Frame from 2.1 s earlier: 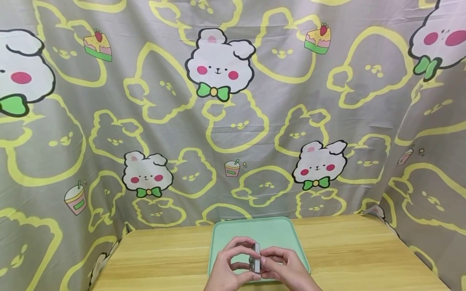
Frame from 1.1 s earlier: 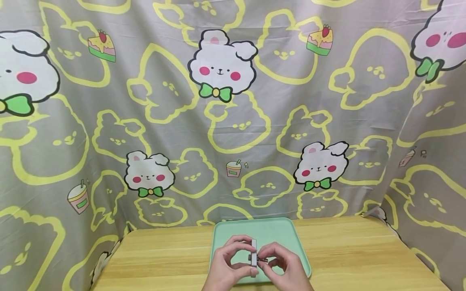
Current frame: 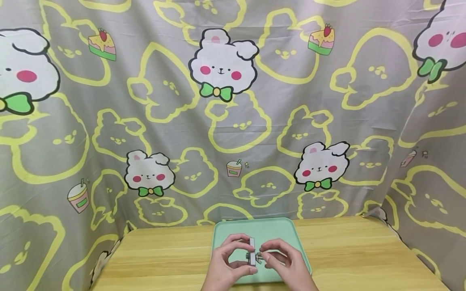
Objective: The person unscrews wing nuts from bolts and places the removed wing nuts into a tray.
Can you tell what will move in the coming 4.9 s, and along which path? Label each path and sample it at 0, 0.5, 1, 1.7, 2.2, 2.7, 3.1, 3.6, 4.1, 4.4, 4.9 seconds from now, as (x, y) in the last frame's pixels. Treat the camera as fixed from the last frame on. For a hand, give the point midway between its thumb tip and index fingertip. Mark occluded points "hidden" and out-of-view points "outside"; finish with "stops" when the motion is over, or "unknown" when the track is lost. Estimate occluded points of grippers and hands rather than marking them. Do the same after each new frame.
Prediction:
right hand: (263, 252) (260, 258) (260, 259) (258, 265) (258, 269) (262, 252) (261, 257) (261, 259) (259, 262) (258, 265) (259, 269)

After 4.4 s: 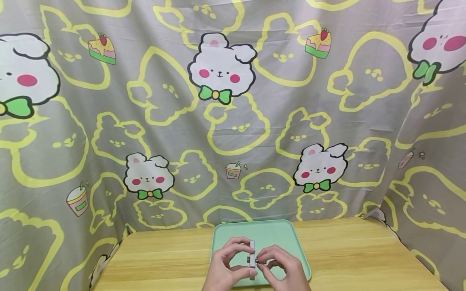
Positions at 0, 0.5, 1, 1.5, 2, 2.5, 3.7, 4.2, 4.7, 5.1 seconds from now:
right hand: (257, 267) (258, 271) (261, 256) (263, 257) (261, 262) (259, 263) (260, 260) (262, 255) (261, 260) (260, 263)

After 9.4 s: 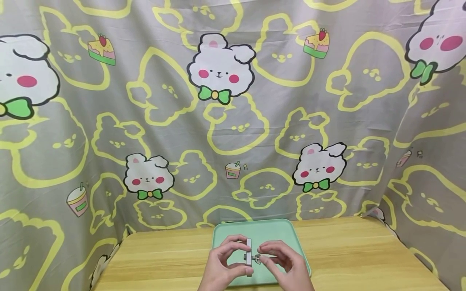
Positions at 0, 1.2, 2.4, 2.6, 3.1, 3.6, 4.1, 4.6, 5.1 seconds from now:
right hand: (261, 255) (260, 260) (257, 269) (257, 269) (262, 253) (260, 261) (260, 262) (261, 262) (257, 263)

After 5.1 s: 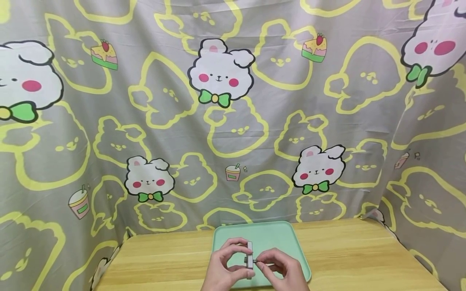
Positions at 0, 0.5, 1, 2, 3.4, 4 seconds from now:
right hand: (257, 264) (256, 271) (257, 265) (258, 263) (258, 271) (263, 253)

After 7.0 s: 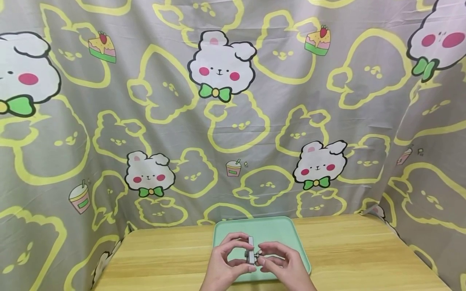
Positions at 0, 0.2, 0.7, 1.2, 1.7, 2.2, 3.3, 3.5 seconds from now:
right hand: (259, 254) (260, 254) (261, 256) (260, 258) (259, 265) (258, 262) (259, 256) (260, 257)

